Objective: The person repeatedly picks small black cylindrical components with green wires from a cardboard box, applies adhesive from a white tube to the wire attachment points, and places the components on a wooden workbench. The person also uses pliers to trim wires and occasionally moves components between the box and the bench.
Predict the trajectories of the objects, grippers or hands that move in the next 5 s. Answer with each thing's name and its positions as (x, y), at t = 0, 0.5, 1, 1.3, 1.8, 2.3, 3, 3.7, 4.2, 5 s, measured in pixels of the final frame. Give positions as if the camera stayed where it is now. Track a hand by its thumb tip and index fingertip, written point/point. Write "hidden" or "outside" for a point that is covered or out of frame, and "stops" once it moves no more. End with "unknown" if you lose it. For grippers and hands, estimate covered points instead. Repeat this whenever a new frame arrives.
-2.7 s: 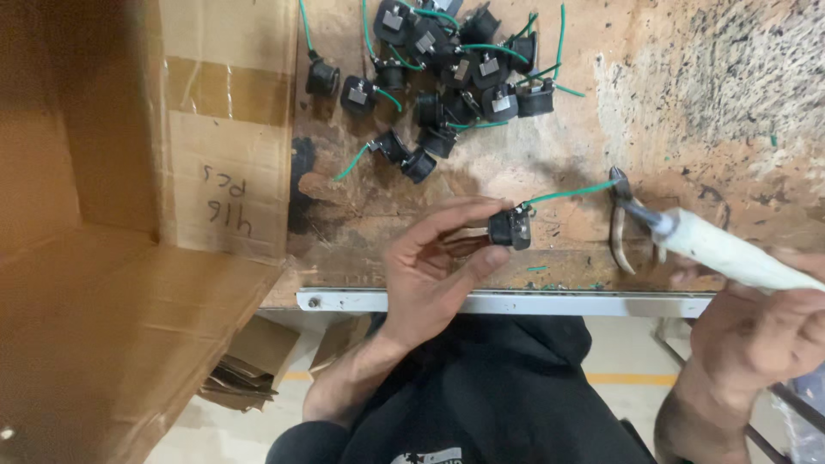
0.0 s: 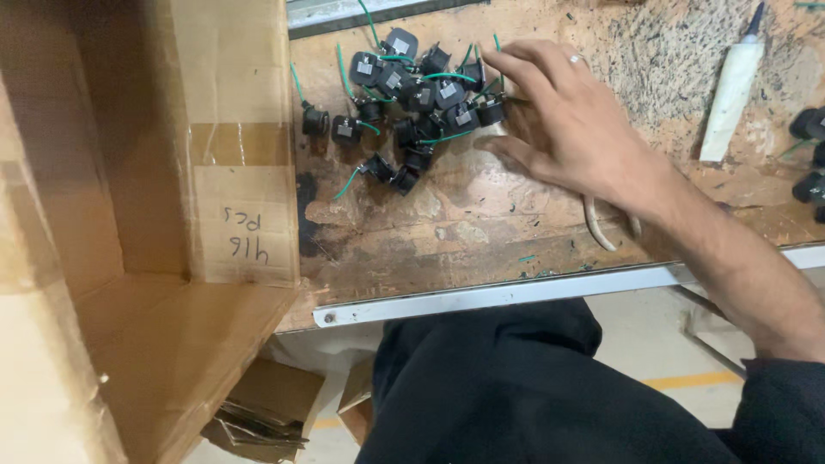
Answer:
black component with green wire: (490, 112) (485, 107) (510, 170) (515, 170) (529, 221) (513, 248) (523, 258) (558, 243) (584, 232) (575, 250)
black component with green wire: hidden hidden (499, 155) (499, 155) (499, 155) (499, 155) (499, 155) (508, 168) (537, 205) (534, 225)
right hand: (493, 151)/(492, 54) (483, 137)/(456, 59) (508, 196)/(520, 115) (519, 191)/(521, 149) (531, 244)/(533, 201) (530, 273)/(533, 217) (525, 283)/(521, 228) (508, 201)/(521, 161) (549, 239)/(556, 199) (537, 262)/(541, 226)

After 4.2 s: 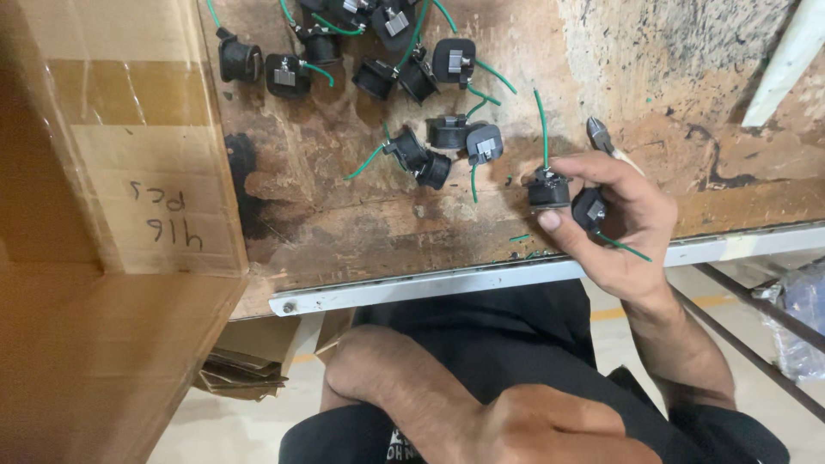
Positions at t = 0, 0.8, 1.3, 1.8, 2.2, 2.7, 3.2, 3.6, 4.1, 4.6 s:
white adhesive tube: (786, 71) (786, 71) (786, 71) outside (705, 201) (629, 241) (630, 251) (625, 267) stops
black component with green wire: (590, 209) (580, 233) hidden hidden hidden hidden hidden hidden hidden hidden
black component with green wire: (548, 192) (536, 227) (493, 255) (510, 248) (497, 229) (494, 231) (498, 231) stops
left hand: outside/(635, 456) (530, 278)/(482, 209) (498, 283)/(455, 218) (521, 274)/(491, 221) (517, 255)/(485, 206) (518, 257)/(487, 205) stops
right hand: (547, 214)/(560, 167) (532, 245)/(542, 205) outside (808, 114)/(817, 98) (748, 248)/(705, 215) (688, 266)/(658, 229) (678, 276)/(658, 236) (676, 298)/(663, 247) (674, 300)/(671, 260) (672, 291)/(670, 256)

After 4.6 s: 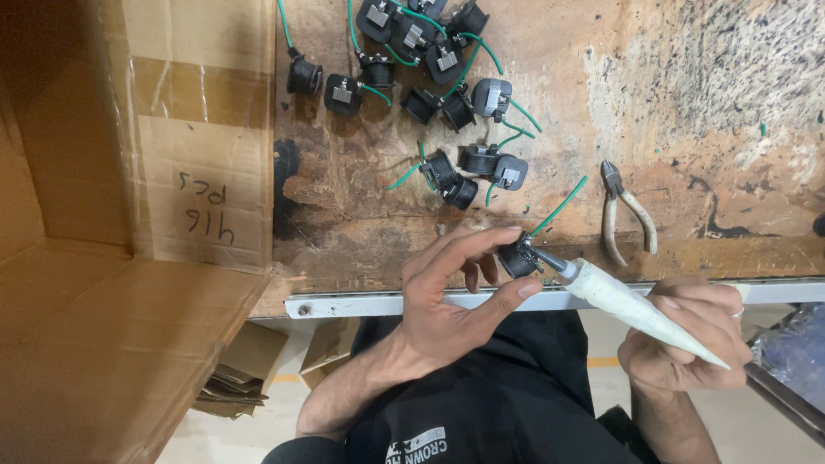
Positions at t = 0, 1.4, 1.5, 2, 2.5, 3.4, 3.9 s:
white adhesive tube: (632, 307) (775, 90) stops
black component with green wire: (518, 258) (504, 269) (502, 257) (725, 182) outside outside outside
bunch of black wired components: (412, 57) (412, 57) (412, 57) (412, 57) (412, 57) (412, 57) (366, 69)
left hand: (534, 285)/(514, 231) (535, 295)/(547, 259) (533, 282)/(545, 245) (485, 252)/(492, 236) (523, 244)/(526, 237) (470, 231)/(470, 229) (417, 232)/(416, 223)
right hand: (672, 329)/(671, 297) (589, 274)/(592, 267) (593, 273)/(594, 265) (823, 228)/outside outside (462, 117)/outside (361, 169)/(340, 78)

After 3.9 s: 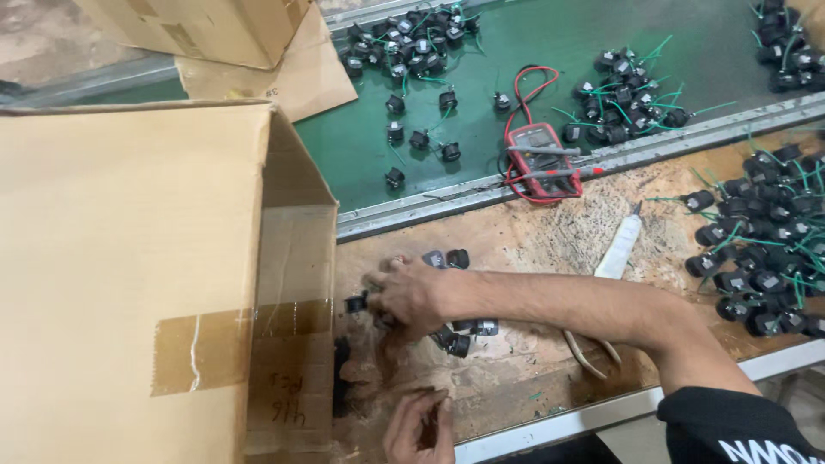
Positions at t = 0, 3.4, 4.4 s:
bunch of black wired components: (387, 294) (440, 298) (440, 298)
cardboard box full of components: (206, 28) (228, 41) (188, 390)
left hand: (444, 404)/(441, 395) (232, 28)/(160, 69) outside
right hand: (393, 356)/(372, 302) (517, 348)/(509, 321) (520, 357)/(518, 337)

